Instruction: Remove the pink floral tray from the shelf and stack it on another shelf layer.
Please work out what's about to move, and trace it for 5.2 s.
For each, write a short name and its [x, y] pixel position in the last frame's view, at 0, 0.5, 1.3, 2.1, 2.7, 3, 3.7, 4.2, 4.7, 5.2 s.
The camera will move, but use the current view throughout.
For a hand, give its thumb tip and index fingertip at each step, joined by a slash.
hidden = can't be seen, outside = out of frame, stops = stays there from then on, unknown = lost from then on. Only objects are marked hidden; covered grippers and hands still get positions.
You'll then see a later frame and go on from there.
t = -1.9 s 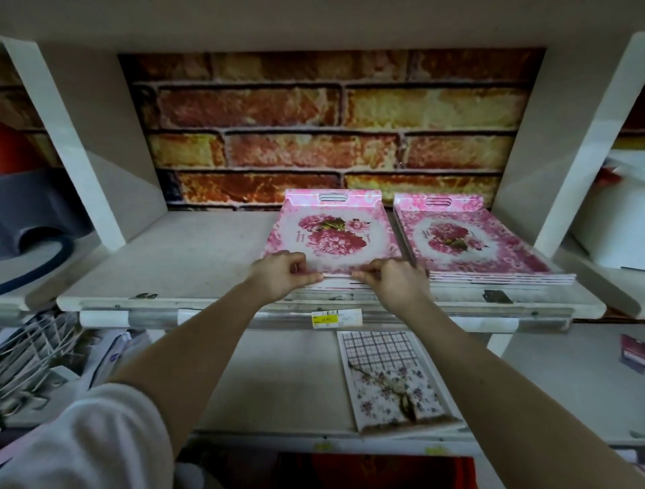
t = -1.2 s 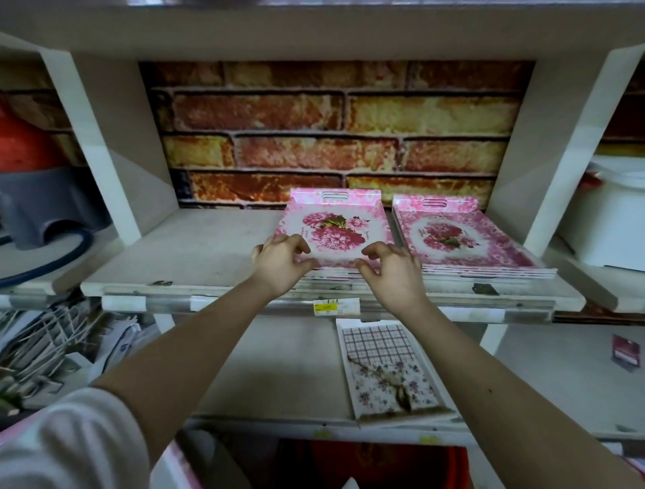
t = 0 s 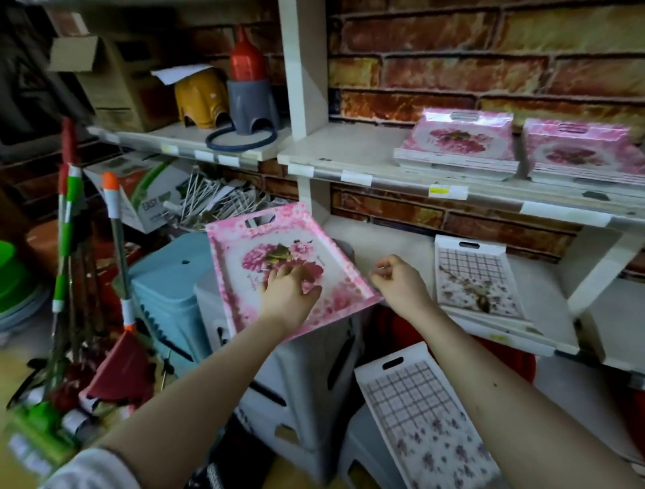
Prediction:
pink floral tray: [287, 272] [287, 272] [316, 248] [419, 173] [459, 134] [462, 133] [458, 135] [454, 131] [453, 133] [459, 131]
left hand: [317, 286]/[310, 276] [274, 314]/[252, 303] [288, 296]/[263, 282] [382, 213]/[356, 189] [414, 156]/[401, 150] [418, 142]/[405, 140] [426, 135]/[413, 148] [423, 125]/[413, 141] [424, 139]/[416, 151] [440, 139]/[431, 145]
right hand: [369, 272]/[377, 265] [363, 296]/[371, 294] [401, 275]/[402, 284] [504, 228]/[501, 237] [527, 176]/[525, 173] [522, 167]/[515, 169] [521, 142]/[514, 158] [508, 139]/[503, 150] [502, 152]/[498, 162] [500, 153]/[502, 147]

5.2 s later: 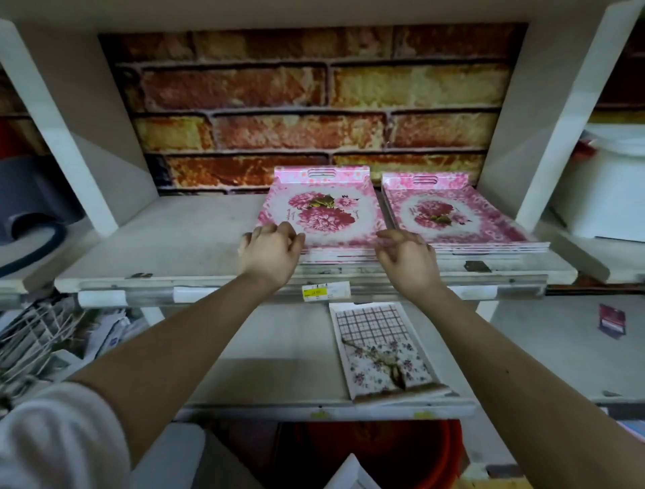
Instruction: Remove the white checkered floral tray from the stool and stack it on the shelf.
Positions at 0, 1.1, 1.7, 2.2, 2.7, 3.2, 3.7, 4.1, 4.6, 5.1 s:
pink floral tray: [322, 214] hidden hidden hidden hidden hidden hidden [334, 233] stops
white checkered floral tray: [352, 476] [352, 476] [352, 476] outside outside outside [415, 465] [409, 423] [390, 375] [385, 350]
left hand: [299, 234]/[291, 240] outside outside outside outside outside outside outside [381, 450]/[355, 437] [378, 398]/[348, 380]
right hand: [379, 245]/[378, 232] outside outside outside outside outside outside [541, 488]/outside [474, 427]/[482, 438] [450, 386]/[455, 395]

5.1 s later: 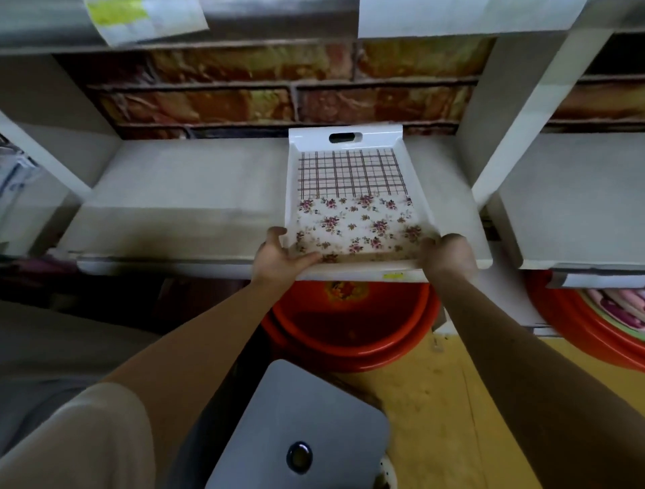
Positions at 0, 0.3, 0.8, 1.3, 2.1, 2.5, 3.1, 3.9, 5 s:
white checkered floral tray: [355, 199] [357, 194] [350, 192] [354, 195] [340, 257] [310, 306] outside hidden hidden
left hand: [320, 251]/[284, 230] [325, 235]/[293, 220] [322, 241]/[298, 228] [312, 250]/[299, 250] [278, 307]/[264, 313] [208, 391]/[197, 397] outside unknown
right hand: [430, 240]/[435, 252] [426, 225]/[430, 241] [418, 222]/[420, 233] [420, 239]/[427, 236] [409, 293]/[419, 314] [423, 385]/[430, 403] outside unknown

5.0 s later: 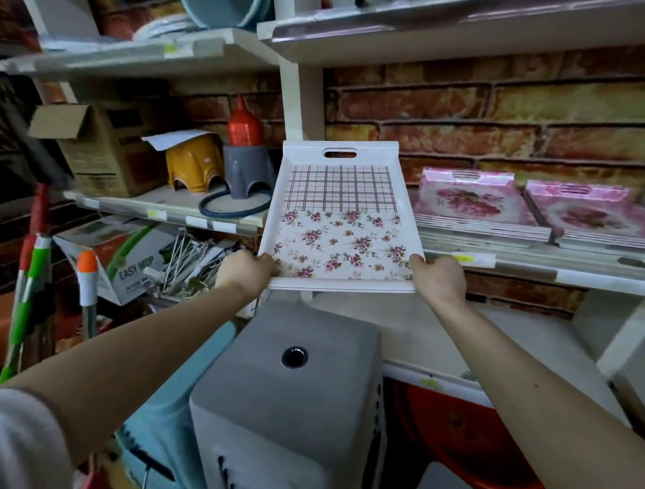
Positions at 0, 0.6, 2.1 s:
white checkered floral tray: [340, 217] [324, 197] [341, 196]
left hand: [264, 257]/[260, 275] [268, 217]/[265, 229] [303, 198]/[296, 206]
right hand: [416, 255]/[423, 278] [378, 229]/[381, 245] [380, 204]/[381, 218]

